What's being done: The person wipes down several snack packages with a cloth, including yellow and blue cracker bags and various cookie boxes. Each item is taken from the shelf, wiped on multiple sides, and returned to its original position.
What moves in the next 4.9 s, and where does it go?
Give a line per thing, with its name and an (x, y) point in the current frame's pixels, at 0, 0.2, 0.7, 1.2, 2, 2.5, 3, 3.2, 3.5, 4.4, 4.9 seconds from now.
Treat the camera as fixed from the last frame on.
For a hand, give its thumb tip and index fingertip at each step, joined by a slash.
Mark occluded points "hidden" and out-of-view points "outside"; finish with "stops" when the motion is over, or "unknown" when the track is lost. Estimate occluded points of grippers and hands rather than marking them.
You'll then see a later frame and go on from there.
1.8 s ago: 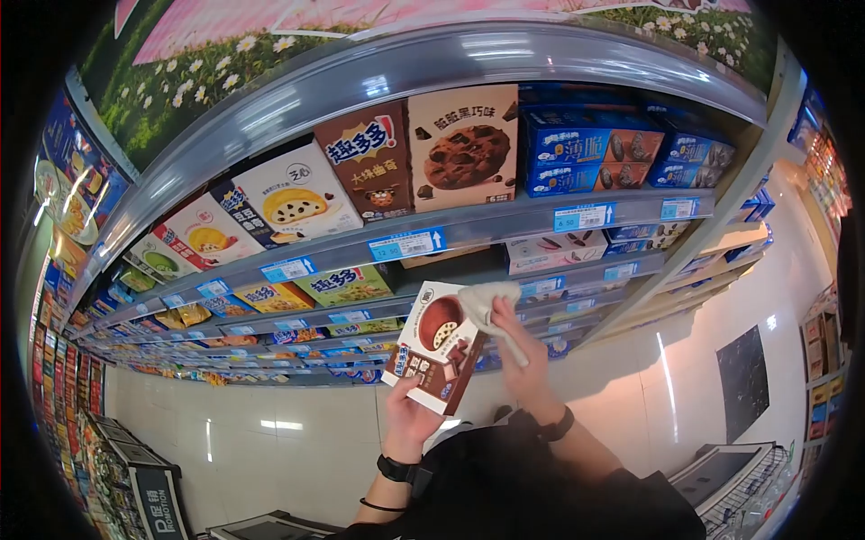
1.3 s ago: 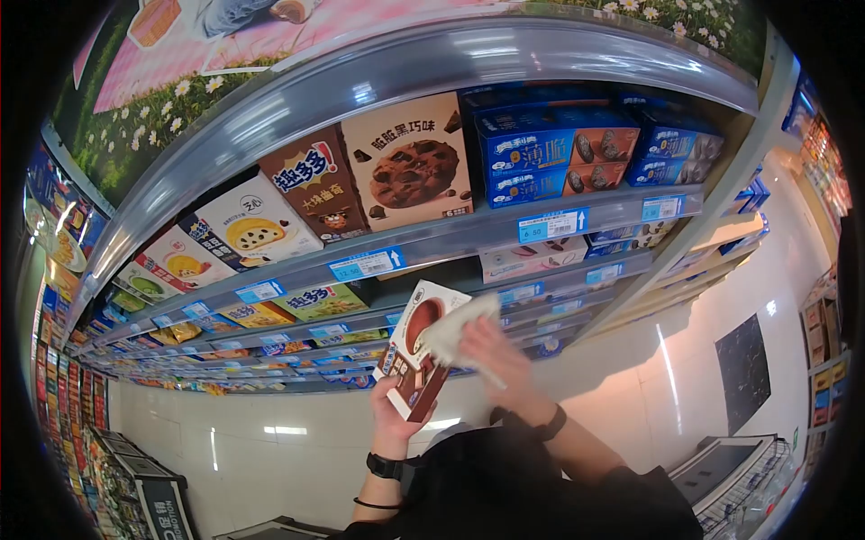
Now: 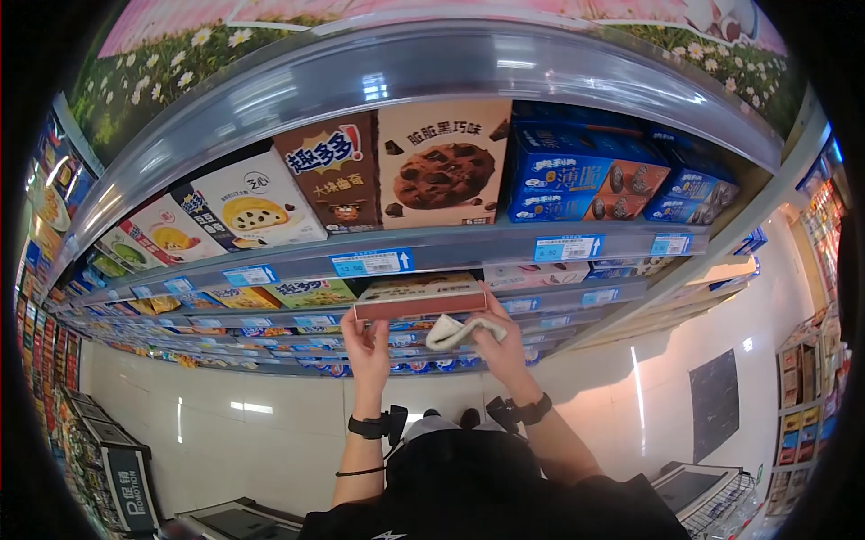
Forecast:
white and pink Oreo box: (537, 277) (537, 277) (537, 277) (537, 277) (537, 277) (531, 274) (538, 276) (548, 277) (556, 331) (535, 376) (547, 372)
pale gray cleaning cloth: (459, 331) (452, 321) (443, 313) (435, 313) (567, 303) (572, 307) (574, 310) (585, 319) (593, 337) (592, 345) (596, 344)
left hand: (385, 323)/(363, 304) (384, 321)/(360, 295) (383, 319)/(354, 286) (383, 325)/(360, 290) (509, 318)/(495, 284) (516, 308)/(483, 276) (519, 303)/(484, 276) (522, 320)/(500, 293) (574, 357)/(537, 318) (561, 391)/(533, 362) (565, 371)/(547, 348)
right hand: (477, 330)/(466, 318) (471, 318)/(460, 310) (461, 314)/(451, 304) (452, 317)/(445, 305) (581, 308)/(575, 301) (586, 311)/(580, 302) (588, 313)/(581, 306) (600, 319)/(593, 307) (611, 329)/(599, 312) (600, 376)/(595, 359) (598, 381)/(595, 363)

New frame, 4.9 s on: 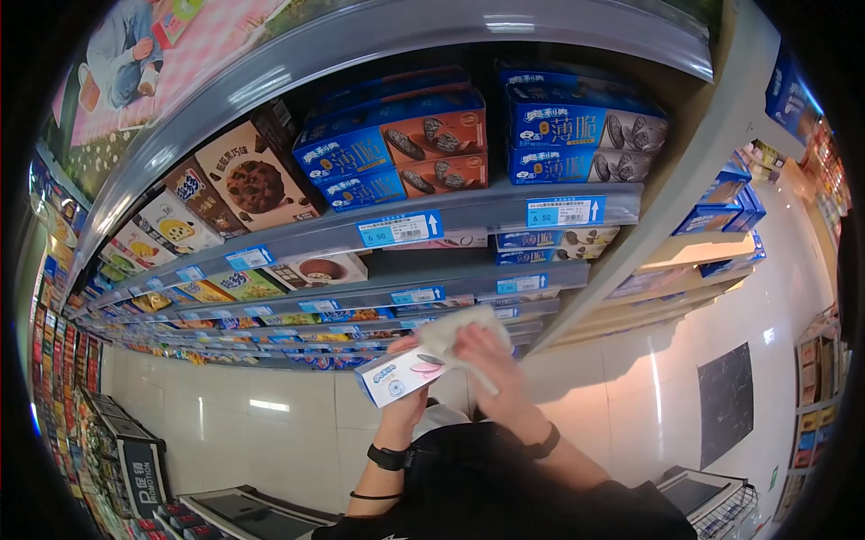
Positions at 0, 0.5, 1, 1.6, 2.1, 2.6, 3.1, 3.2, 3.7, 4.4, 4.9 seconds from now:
white and pink Oreo box: (422, 363) (427, 362) (442, 354) (438, 350) (433, 338) (445, 342) (424, 352) (431, 347) (423, 355) (414, 348) (447, 364)
pale gray cleaning cloth: (459, 336) (461, 336) (435, 353) (439, 345) (407, 359) (408, 351) (468, 310) (431, 341) (472, 309) (466, 314) (478, 317)
left hand: (431, 363)/(416, 338) (436, 364)/(422, 338) (436, 369)/(422, 348) (441, 369)/(422, 346) (420, 376)/(420, 353) (447, 378)/(423, 334) (440, 372)/(413, 330) (443, 373)/(417, 333) (443, 372)/(416, 330) (428, 364)/(420, 333) (465, 383)/(443, 326)
right hand: (467, 379)/(451, 357) (475, 380)/(452, 355) (457, 390)/(432, 368) (459, 378)/(437, 356) (437, 393)/(410, 374) (442, 387)/(413, 361) (480, 356)/(461, 323) (456, 379)/(432, 348) (486, 345)/(473, 317) (481, 353)/(465, 326) (486, 355)/(478, 324)

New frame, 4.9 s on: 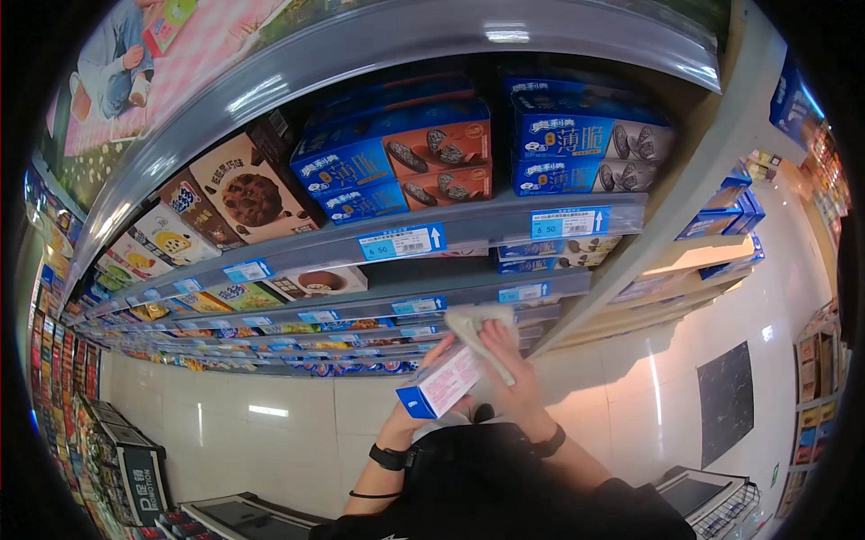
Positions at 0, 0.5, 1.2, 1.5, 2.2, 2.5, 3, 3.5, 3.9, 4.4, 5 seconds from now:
white and pink Oreo box: (450, 375) (429, 360) (429, 351) (447, 348) (434, 351) (435, 348) (450, 358) (411, 343) (441, 355) (455, 377) (466, 377)
pale gray cleaning cloth: (481, 329) (475, 315) (474, 315) (411, 358) (470, 328) (417, 366) (407, 369) (471, 336) (499, 330) (503, 318) (520, 308)
left hand: (468, 395)/(446, 338) (442, 381)/(441, 351) (438, 369)/(437, 346) (447, 377)/(442, 355) (450, 379)/(437, 335) (429, 364)/(415, 335) (443, 383)/(421, 346) (415, 374)/(398, 336) (443, 374)/(434, 344) (450, 400)/(443, 357) (460, 400)/(464, 356)
right hand: (490, 367)/(482, 337) (491, 345)/(478, 322) (485, 342)/(474, 318) (436, 392)/(410, 370) (476, 362)/(463, 324) (441, 402)/(410, 380) (440, 404)/(408, 377) (485, 358)/(478, 338) (509, 340)/(502, 326) (519, 328)/(510, 320) (535, 319)/(523, 311)

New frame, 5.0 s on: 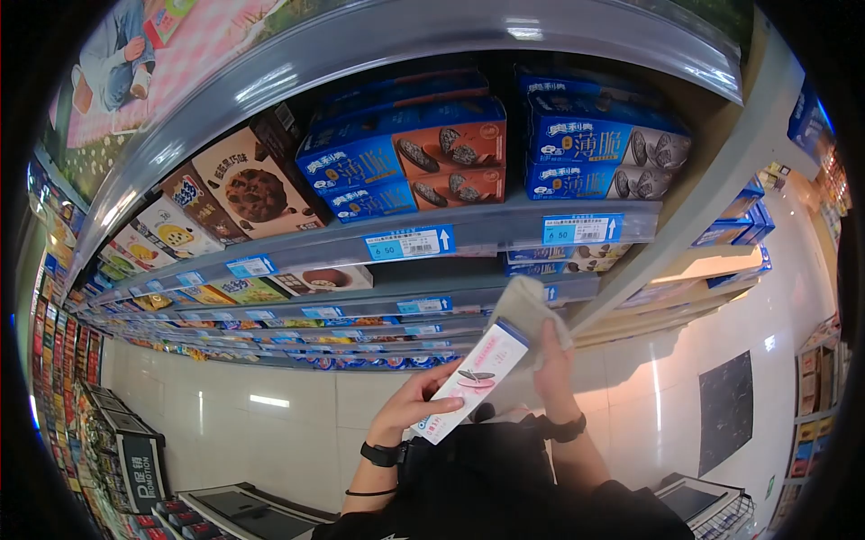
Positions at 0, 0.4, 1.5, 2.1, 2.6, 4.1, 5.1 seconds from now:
white and pink Oreo box: (470, 381) (444, 368) (389, 350) (453, 357) (457, 337) (423, 280) (432, 275)
pale gray cleaning cloth: (527, 313) (521, 347) (466, 348) (502, 331) (538, 323) (455, 300) (489, 331)
left hand: (464, 405)/(469, 359) (433, 394)/(439, 358) (398, 364)/(390, 335) (442, 386)/(426, 348) (422, 368)/(400, 318) (396, 314)/(364, 276) (415, 322)/(395, 290)
right hand: (542, 324)/(530, 316) (540, 326)/(533, 321) (475, 376)/(470, 357) (502, 361)/(512, 329) (514, 348)/(531, 313) (465, 316)/(464, 302) (493, 338)/(498, 326)

